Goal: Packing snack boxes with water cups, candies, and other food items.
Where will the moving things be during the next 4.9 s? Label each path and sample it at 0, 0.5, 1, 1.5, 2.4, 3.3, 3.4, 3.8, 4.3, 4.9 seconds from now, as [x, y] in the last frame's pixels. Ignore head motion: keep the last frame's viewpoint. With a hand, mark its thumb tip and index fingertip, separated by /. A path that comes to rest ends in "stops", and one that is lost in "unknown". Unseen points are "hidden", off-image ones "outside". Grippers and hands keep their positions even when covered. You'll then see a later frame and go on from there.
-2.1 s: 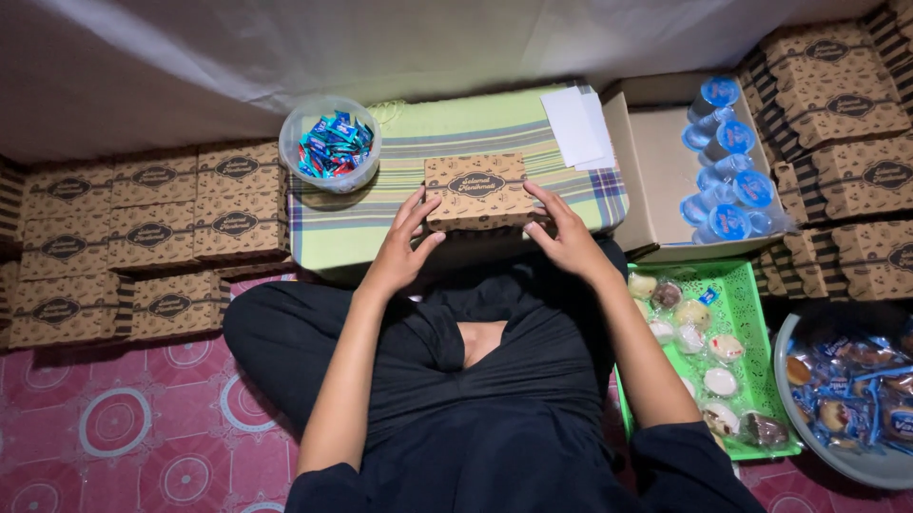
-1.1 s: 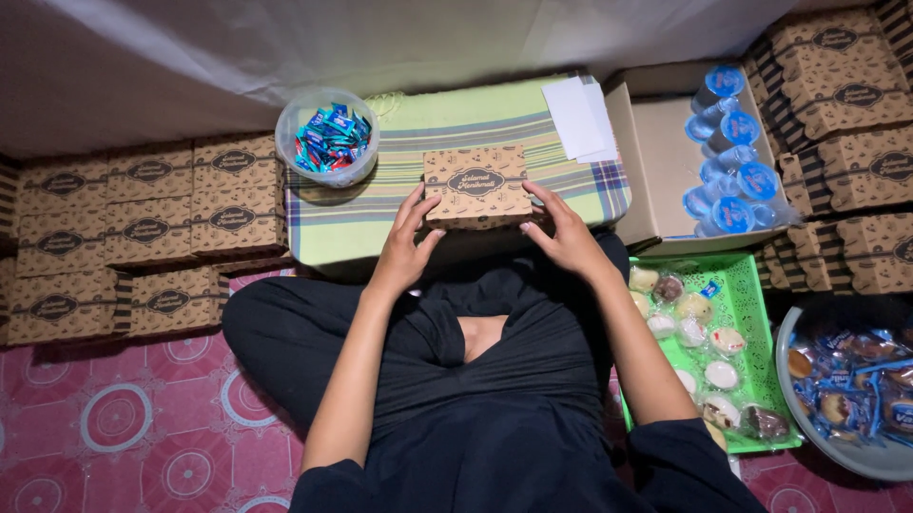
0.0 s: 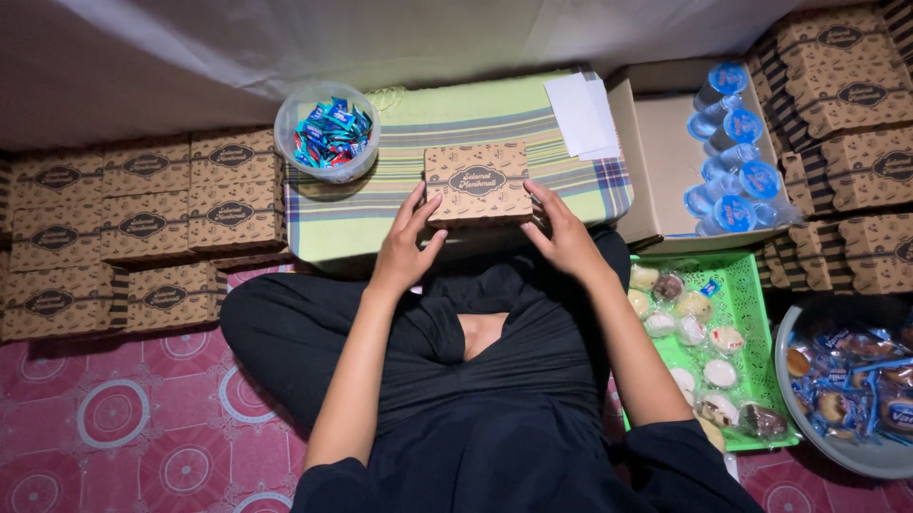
brown patterned snack box: [478, 182] [470, 181] [471, 182] [470, 184] [469, 185] [345, 271] [291, 286] [73, 338] [118, 317] [129, 306]
left hand: [443, 233]/[441, 197] [480, 213]/[468, 173] [470, 224]/[461, 187] [446, 217]/[429, 186] [437, 215]/[417, 188] [349, 306]/[307, 294] [303, 314]/[281, 307] [92, 374]/[77, 399] [105, 340]/[105, 367] [115, 330]/[131, 361]
right hand: [524, 228]/[524, 183] [480, 224]/[487, 177] [487, 221]/[487, 190] [506, 213]/[511, 181] [521, 201]/[523, 182] [414, 293]/[427, 261] [392, 299]/[400, 265] [459, 280]/[458, 264] [485, 274]/[481, 270] [481, 278]/[476, 275]

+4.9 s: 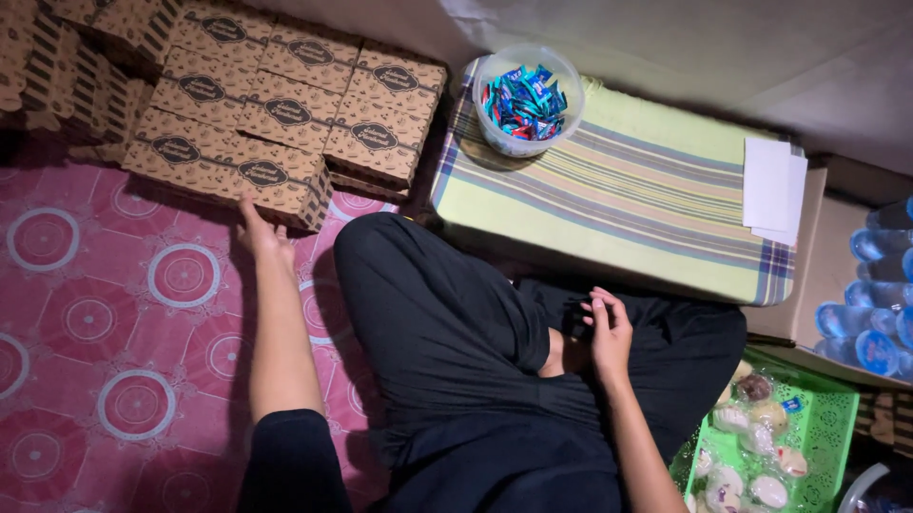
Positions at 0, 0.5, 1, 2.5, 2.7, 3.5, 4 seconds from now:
left hand: [243, 192]/[238, 224] [240, 190]/[237, 220] [240, 189]/[235, 215] [533, 251]/[532, 225] [542, 245]/[535, 223] [600, 220]/[601, 196] [603, 220]/[603, 198]
right hand: [598, 299]/[592, 294] [597, 299]/[591, 294] [597, 297]/[589, 294] [653, 280]/[645, 277] [672, 249]/[676, 243] [646, 218]/[651, 213] [729, 273]/[737, 277]

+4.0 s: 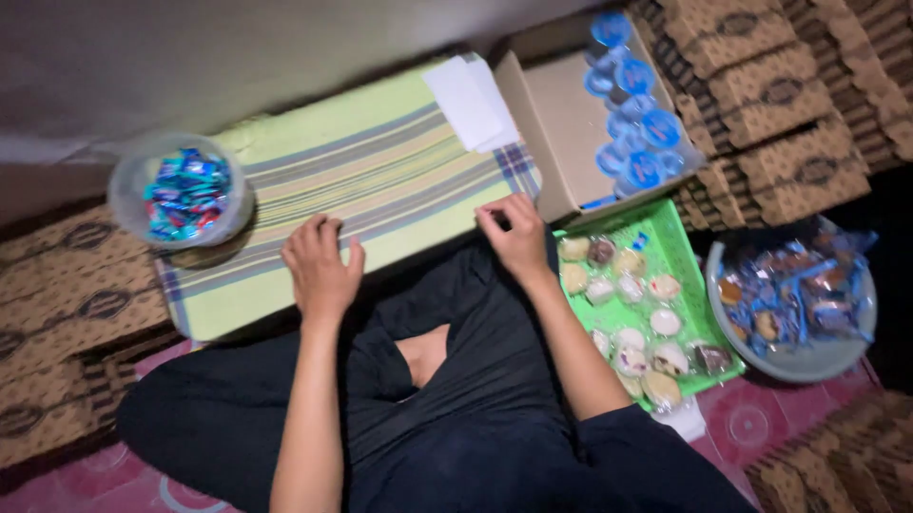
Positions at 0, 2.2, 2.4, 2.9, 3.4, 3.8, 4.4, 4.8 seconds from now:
brown patterned snack box: hidden hidden outside [438, 174] [375, 224] [371, 215] [364, 224] [366, 227]
left hand: [356, 242]/[340, 226] [356, 240]/[339, 216] [356, 242]/[335, 220] [364, 273]/[342, 240] [354, 267]/[330, 245] [340, 264]/[320, 243] [363, 278]/[307, 240] [353, 282]/[301, 246]

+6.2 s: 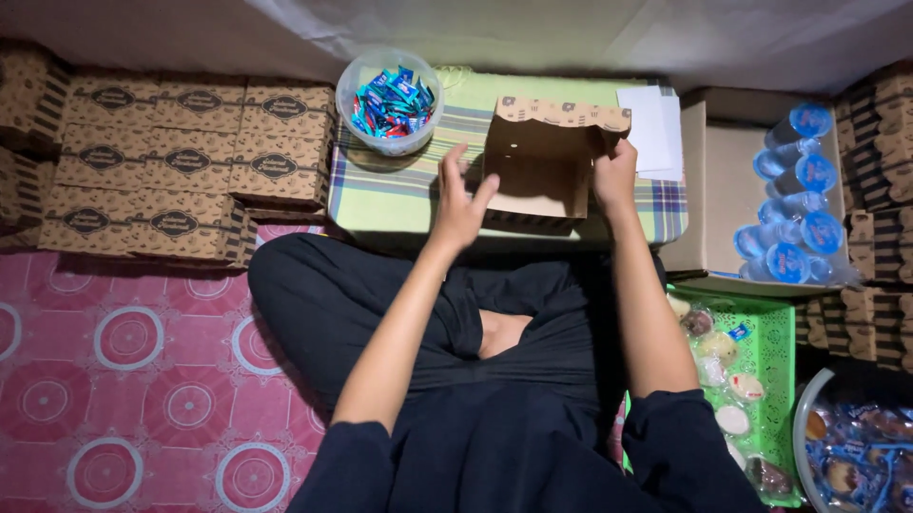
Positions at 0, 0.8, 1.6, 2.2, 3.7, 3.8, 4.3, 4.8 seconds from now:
brown patterned snack box: [542, 171] [533, 170] [535, 162] [538, 149] stops
white paper napkin: [645, 128] [645, 128] [645, 128] [645, 128] [671, 122] [682, 123] [669, 142] [548, 204]
left hand: [496, 182]/[469, 147] [489, 138]/[474, 111] [492, 141]/[466, 123] [476, 182]/[458, 156] [464, 187]/[460, 164] [462, 186]/[457, 165] [492, 196]/[492, 185] [550, 240]/[552, 229]
right hand: [596, 151]/[586, 137] [580, 145]/[593, 126] [578, 149]/[610, 123] [620, 168]/[646, 159] [681, 162]/[683, 162] [686, 162]/[687, 162] [657, 193]/[658, 196] [544, 264]/[549, 265]

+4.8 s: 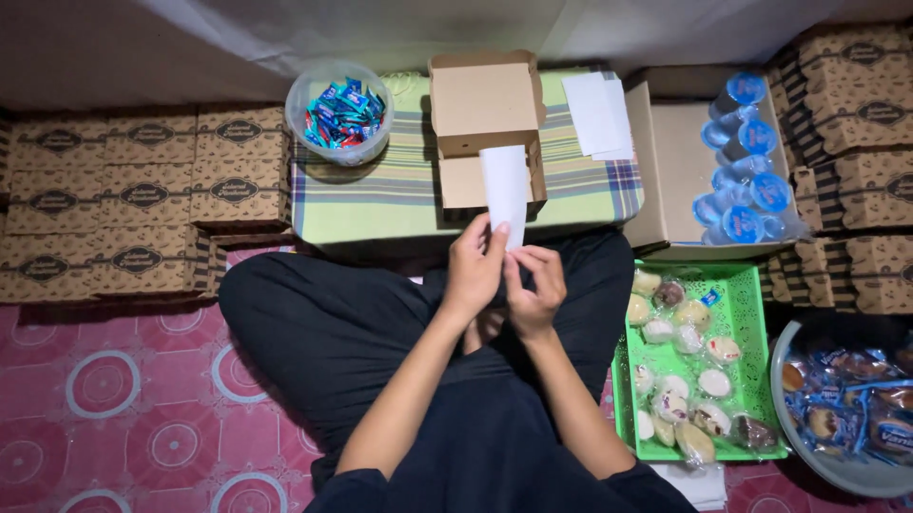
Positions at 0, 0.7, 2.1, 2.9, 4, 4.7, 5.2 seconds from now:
white paper napkin: [505, 195] [497, 205] [507, 210] [511, 225] [485, 245] [497, 243] [494, 253]
left hand: [509, 229]/[511, 218] [495, 231]/[491, 231] [514, 240]/[501, 224] [479, 225]/[477, 220] [472, 237]/[473, 218] [468, 246]/[465, 226] [467, 264]/[464, 251]
right hand: [506, 254]/[511, 254] [527, 239]/[530, 229] [513, 248]/[521, 250] [543, 235]/[546, 236] [527, 241]/[533, 217] [526, 254]/[533, 242] [535, 249]/[530, 242]

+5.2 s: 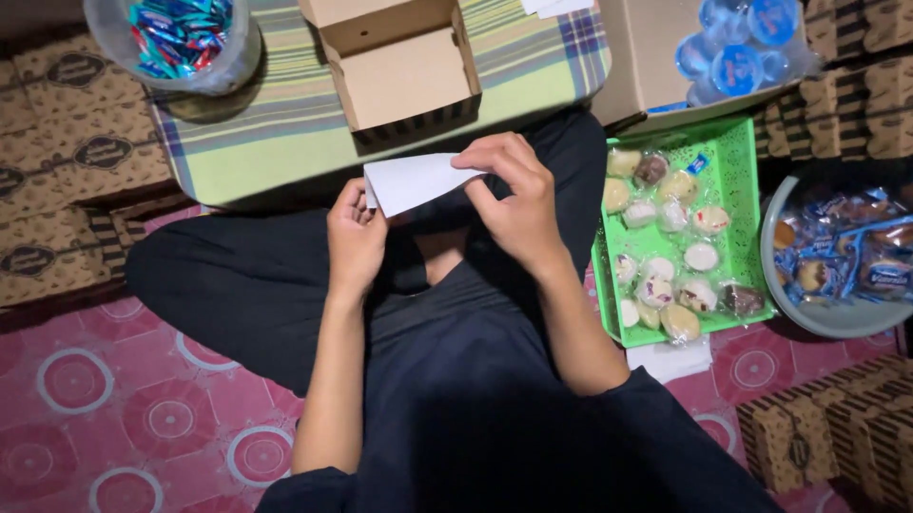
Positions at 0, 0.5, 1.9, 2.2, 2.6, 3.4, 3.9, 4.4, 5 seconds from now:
white paper napkin: [421, 181] [399, 91] [387, 76] [382, 74] [393, 66] [394, 76] stops
left hand: [398, 198]/[389, 183] [358, 148]/[360, 142] [448, 148]/[411, 129] [453, 152]/[411, 129] [445, 149]/[393, 87] [440, 146]/[397, 83] stops
right hand: [464, 168]/[452, 163] [428, 56]/[417, 37] [424, 47]/[412, 29] [416, 44]/[414, 37] [436, 89]/[426, 82] [440, 90]/[417, 59] [441, 97]/[410, 58] [445, 102]/[411, 60] [430, 106]/[414, 55]

